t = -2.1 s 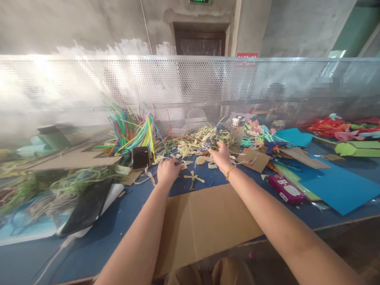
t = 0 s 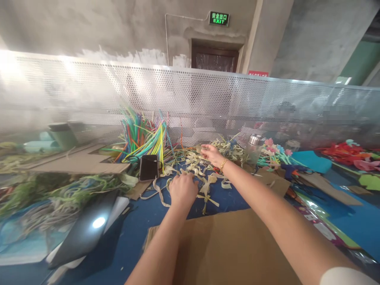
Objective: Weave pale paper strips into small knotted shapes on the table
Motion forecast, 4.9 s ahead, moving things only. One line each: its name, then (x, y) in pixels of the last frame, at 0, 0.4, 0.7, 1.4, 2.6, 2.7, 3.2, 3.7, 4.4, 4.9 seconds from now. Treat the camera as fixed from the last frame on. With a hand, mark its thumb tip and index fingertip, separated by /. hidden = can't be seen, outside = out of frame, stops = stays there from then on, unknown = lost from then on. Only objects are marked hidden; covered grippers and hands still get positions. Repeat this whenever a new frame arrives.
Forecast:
wide pale paper strip: (201, 150) (203, 167) (206, 173) (208, 179) (216, 176) stops
left hand: (196, 182)/(193, 179) (202, 169)/(198, 164) (206, 172)/(202, 172) (213, 178)/(206, 181) (212, 184)/(210, 179) (213, 185)/(211, 182) (217, 185)/(210, 182) (219, 180)/(214, 187) (222, 191)/(218, 169) (219, 188)/(215, 168)
right hand: (201, 151)/(201, 148) (204, 166)/(205, 169) (209, 176)/(209, 172) (207, 179)/(210, 180) (219, 171)/(225, 182) (220, 171)/(225, 182) (218, 171)/(221, 183) (221, 168)/(221, 179) (222, 168)/(220, 177) (227, 165)/(223, 169)

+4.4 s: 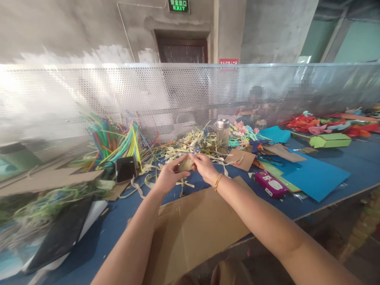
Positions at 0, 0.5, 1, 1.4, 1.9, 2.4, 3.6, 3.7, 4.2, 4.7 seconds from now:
red and yellow scissors: hidden hidden hidden hidden (188, 140) (199, 160) (201, 167) stops
wide pale paper strip: (186, 164) (186, 163) (157, 158) (160, 159) (159, 157) hidden (169, 158) (170, 159) (175, 160) (176, 161)
left hand: (191, 173)/(188, 156) (188, 172)/(185, 156) (166, 161)/(154, 153) stops
right hand: (190, 154)/(191, 163) (196, 151)/(194, 156) (216, 147)/(214, 146) (186, 155)/(185, 156) (185, 128)/(187, 130) (195, 152)/(196, 154) (204, 173)/(197, 166) (203, 174)/(196, 167) (204, 174)/(197, 169) (205, 174)/(198, 169)

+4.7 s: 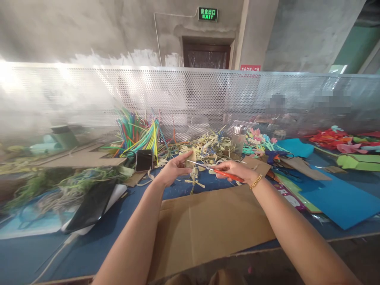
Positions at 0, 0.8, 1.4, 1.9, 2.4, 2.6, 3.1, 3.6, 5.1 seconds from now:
red and yellow scissors: (216, 170) (216, 172) (217, 173) (216, 173) (216, 172) (221, 165) (232, 176) (239, 174) (239, 174)
wide pale paper strip: (191, 159) (192, 160) (193, 162) (195, 162) (195, 160) (180, 157) (187, 156) (203, 164) (204, 164)
left hand: (193, 172)/(193, 152) (193, 173)/(194, 154) (194, 175)/(195, 155) (194, 176)/(196, 156) (194, 176)/(194, 155) (187, 167)/(182, 152) (188, 156)/(189, 152) (205, 165)/(204, 162) (207, 164)/(203, 163)
right hand: (217, 176)/(210, 171) (217, 177)/(211, 173) (217, 178)/(210, 172) (217, 179)/(210, 172) (217, 178)/(211, 172) (219, 172)/(216, 166) (226, 170)/(226, 168) (204, 166)/(205, 165) (207, 164)/(213, 161)

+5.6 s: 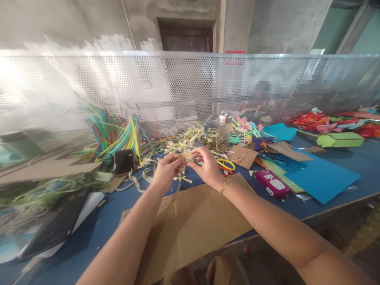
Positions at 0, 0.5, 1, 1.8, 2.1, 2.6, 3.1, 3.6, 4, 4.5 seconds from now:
left hand: (186, 159)/(182, 160) (187, 160)/(185, 161) (190, 160)/(190, 157) (192, 163)/(190, 160) (189, 163)/(186, 161) (189, 164)/(187, 162) (191, 163)/(189, 160) (190, 162)/(188, 163) (189, 165)/(188, 163) (178, 175)/(177, 169)
right hand: (189, 163)/(191, 155) (188, 163)/(187, 165) (191, 158)/(193, 161) (190, 160)/(195, 161) (188, 163)/(189, 161) (189, 165)/(189, 164) (190, 161)/(193, 163) (189, 164)/(188, 164) (189, 164)/(190, 163) (194, 162)/(195, 163)

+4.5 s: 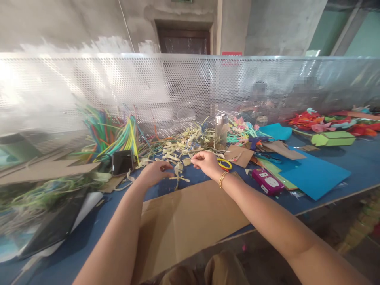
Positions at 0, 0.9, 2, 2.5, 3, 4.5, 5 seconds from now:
star-shaped paper knot: (178, 179) (184, 167) (185, 166) (187, 167) (191, 167) (190, 172) (187, 168)
left hand: (176, 175)/(175, 168) (189, 168)/(181, 162) (190, 164)/(186, 163) (188, 164)/(185, 165) (188, 163)/(190, 163) (193, 171)/(190, 169) (189, 165)/(185, 166)

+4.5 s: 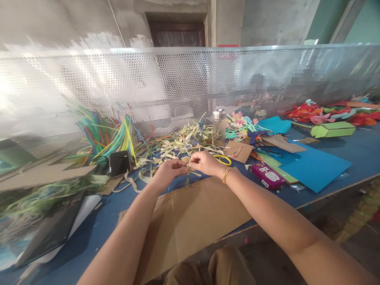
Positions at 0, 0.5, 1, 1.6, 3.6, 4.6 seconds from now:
star-shaped paper knot: (188, 170) (185, 166) (186, 166) (184, 169) (175, 161) (168, 160)
left hand: (191, 170)/(188, 167) (186, 163)/(183, 164) (187, 162)/(183, 162) (187, 166)/(184, 168) (175, 155)/(175, 162) (166, 153)/(167, 159)
right hand: (189, 165)/(191, 167) (187, 164)/(187, 161) (187, 161)/(186, 162) (186, 165)/(187, 165) unknown

